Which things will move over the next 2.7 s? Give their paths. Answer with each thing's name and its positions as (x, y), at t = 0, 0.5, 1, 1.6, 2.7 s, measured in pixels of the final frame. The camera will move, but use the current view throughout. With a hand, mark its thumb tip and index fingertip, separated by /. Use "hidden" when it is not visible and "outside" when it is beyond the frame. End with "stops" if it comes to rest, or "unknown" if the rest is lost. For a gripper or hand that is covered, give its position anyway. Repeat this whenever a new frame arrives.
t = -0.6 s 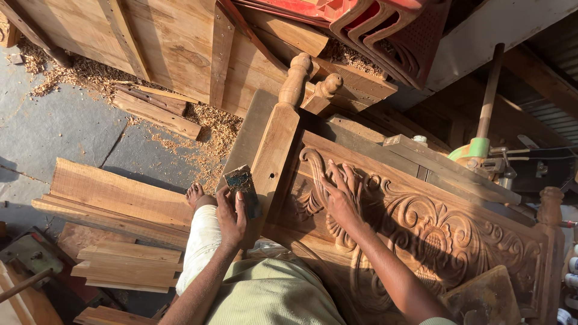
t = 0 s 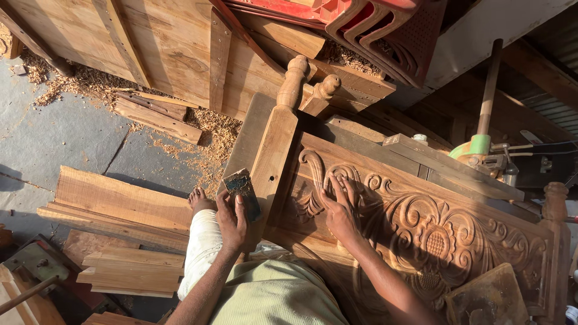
small blue putty scraper blade: (243, 193) (243, 192) (294, 198) (327, 191) (323, 187)
left hand: (239, 197)/(233, 189) (241, 198)/(234, 190) (282, 200)/(285, 199) (269, 210)/(264, 179) (276, 195)/(258, 169)
right hand: (331, 207)/(319, 192) (326, 201)/(315, 189) (298, 232)/(302, 218) (323, 198)/(323, 192) (321, 193)/(324, 195)

